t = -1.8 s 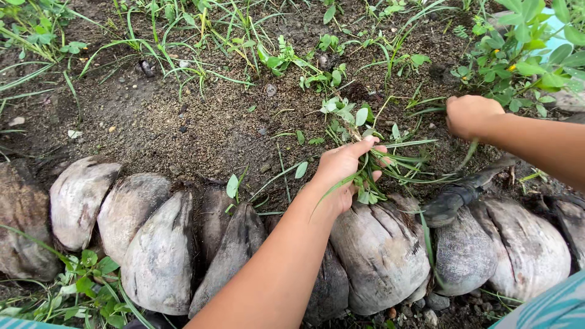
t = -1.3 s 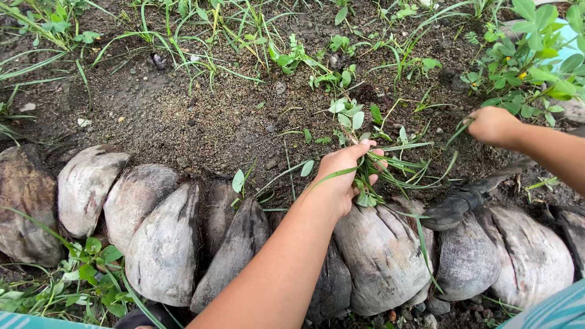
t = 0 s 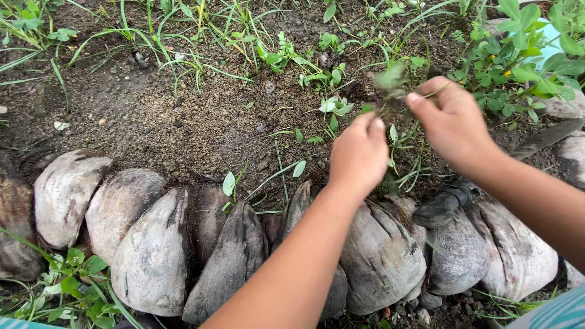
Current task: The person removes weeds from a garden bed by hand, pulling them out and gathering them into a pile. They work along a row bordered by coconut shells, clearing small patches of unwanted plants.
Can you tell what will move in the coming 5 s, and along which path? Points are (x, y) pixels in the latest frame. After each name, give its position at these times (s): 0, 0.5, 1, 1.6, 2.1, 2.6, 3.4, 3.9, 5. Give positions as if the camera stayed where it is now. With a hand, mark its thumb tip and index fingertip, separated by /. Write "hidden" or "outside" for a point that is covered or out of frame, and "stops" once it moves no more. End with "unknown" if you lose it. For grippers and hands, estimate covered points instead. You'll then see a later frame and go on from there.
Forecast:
bunch of green weeds: (384, 146) hidden hidden (372, 161) (355, 153) (347, 143) (340, 136) (335, 132) (331, 129)
left hand: (378, 123)/(376, 113) (380, 132)/(410, 104) (383, 135)/(418, 117) (351, 142)/(371, 123) (335, 138)/(352, 121) (336, 110)/(346, 113) (327, 118)/(340, 120) (326, 118)/(336, 121) (323, 116)/(328, 120)
right hand: (406, 99)/(407, 102) (465, 61)/(445, 44) (433, 100)/(403, 113) (410, 110)/(404, 89) (415, 110)/(415, 105) (380, 81)/(383, 74) (398, 74)/(409, 52) (390, 71)/(398, 74) (385, 70)/(388, 66)

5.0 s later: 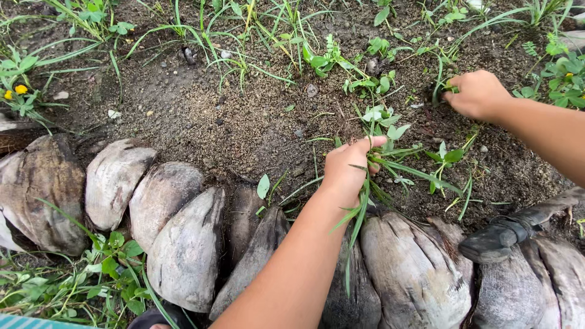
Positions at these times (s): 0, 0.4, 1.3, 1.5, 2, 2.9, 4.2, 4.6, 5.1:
bunch of green weeds: (382, 155) (383, 153) (375, 148) (371, 146) (355, 147) (356, 138) (402, 151) (389, 151) (388, 151)
leafy weed clump with feathery frond: (324, 58) (324, 58) (324, 58) (324, 58) (344, 60) hidden hidden hidden hidden
left hand: (376, 140)/(380, 145) (372, 138)/(383, 139) (362, 124)/(369, 130) (353, 125)/(354, 132) (347, 129)/(349, 128) (330, 127)/(332, 126) (429, 161)/(417, 144) (367, 132)/(353, 128) (360, 128)/(350, 132)
right hand: (446, 97)/(449, 92) (469, 96)/(479, 87) (412, 100)/(413, 104) (378, 111)/(377, 109) (366, 83)/(355, 73) (386, 143)/(396, 109) (473, 102)/(484, 95) (428, 185)/(440, 162) (518, 93)/(520, 97)

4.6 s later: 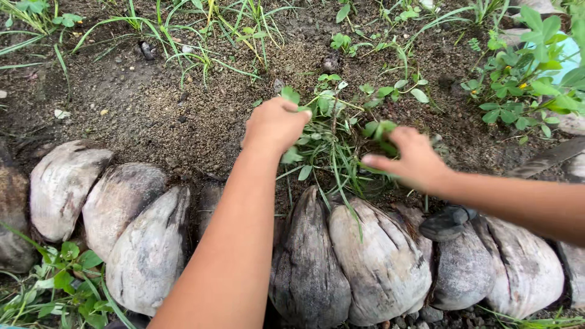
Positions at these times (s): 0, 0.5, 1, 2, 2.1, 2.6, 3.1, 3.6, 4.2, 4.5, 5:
bunch of green weeds: (327, 133) (327, 131) (327, 131) (324, 127) (323, 129) (326, 141) (323, 141) (368, 147) stops
left hand: (308, 118)/(296, 115) (302, 115)/(294, 121) (303, 112)/(285, 111) (316, 128)/(282, 116) (314, 130)/(270, 119) (301, 111)/(266, 118) (315, 135)/(276, 122) (311, 125)/(277, 109) (299, 131)/(276, 117) (294, 126)/(272, 112) (293, 131)/(271, 115)
right hand: (370, 163)/(379, 141) (433, 74)/(436, 78) (413, 131)/(433, 122) (329, 112)/(341, 84) (317, 126)/(326, 94) (317, 118)/(320, 105) (322, 73)/(323, 62) (320, 70)/(331, 77) (320, 104)/(323, 107) (378, 53)/(400, 51) (395, 62)/(404, 70)

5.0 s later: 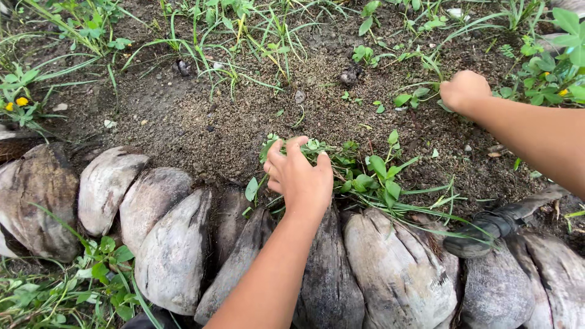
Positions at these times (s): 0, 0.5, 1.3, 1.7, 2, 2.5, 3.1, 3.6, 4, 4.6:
small round-leaved weed: (364, 55) (364, 55) (364, 55) (364, 55) (364, 55) (364, 55) (383, 47) (398, 47) stops
left hand: (323, 160)/(302, 142) (396, 149)/(353, 95) (395, 168)/(338, 104) (394, 169)/(339, 106) (393, 169)/(340, 104) (392, 169)/(341, 103) (393, 169)/(342, 108) stops
right hand: (444, 86)/(454, 94) (456, 95)/(462, 95) (429, 93)/(447, 99) (433, 92)/(441, 101) (399, 131)/(422, 139) (404, 93)/(411, 103) (395, 96)/(414, 95) (384, 91)/(390, 92) (424, 36)/(423, 26) (434, 59)/(448, 74)

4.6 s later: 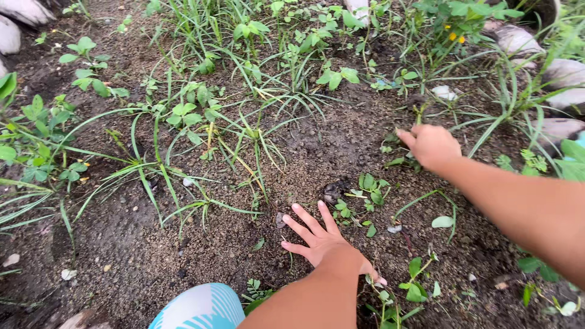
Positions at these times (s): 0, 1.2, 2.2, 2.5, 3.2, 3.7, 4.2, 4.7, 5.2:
bunch of green weeds: (388, 311) (388, 311) (388, 311) (352, 304) (346, 282) stops
left hand: (376, 279)/(316, 202) (373, 274)/(314, 200) (372, 289)/(325, 215) (332, 276)/(323, 259) (315, 268)/(295, 227) (311, 265)/(291, 230) (313, 269)/(295, 222) (311, 270)/(290, 219) (316, 269)/(295, 218)
right hand: (398, 134)/(414, 143) (394, 156)/(402, 160) (366, 227)/(363, 219) (343, 297)/(345, 277) (405, 164)/(419, 154) (416, 167)/(419, 165) (453, 164)/(462, 161) (462, 168)/(462, 164) (423, 189)/(437, 180)

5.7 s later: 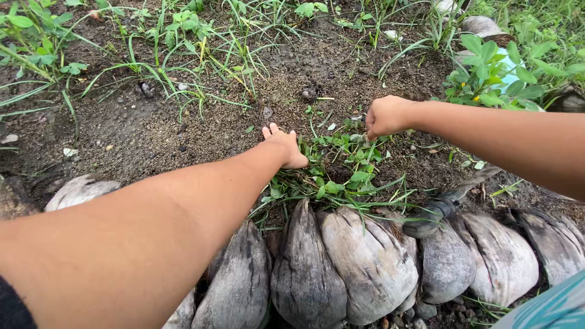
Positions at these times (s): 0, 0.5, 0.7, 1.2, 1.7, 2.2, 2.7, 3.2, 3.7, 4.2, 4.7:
bunch of green weeds: (336, 172) (336, 172) (321, 163) (335, 164) stops
left hand: (304, 160)/(289, 132) (305, 155)/(289, 140) (302, 142)/(280, 132) (308, 114)/(296, 124) (349, 74)/(339, 42) (374, 39)/(370, 10) (286, 77)/(281, 77) (334, 115)/(309, 70) (306, 121)/(286, 88) (304, 124)/(289, 93) (304, 124)/(290, 92)
right hand: (369, 141)/(379, 137) (336, 148)/(338, 105) (331, 149)/(340, 122) (329, 103)/(359, 113) (307, 44)/(298, 60) (322, 58)/(303, 90) (285, 65)/(272, 81) (316, 73)/(318, 55) (366, 108)/(372, 87) (374, 113)/(383, 91) (377, 121)/(390, 97)

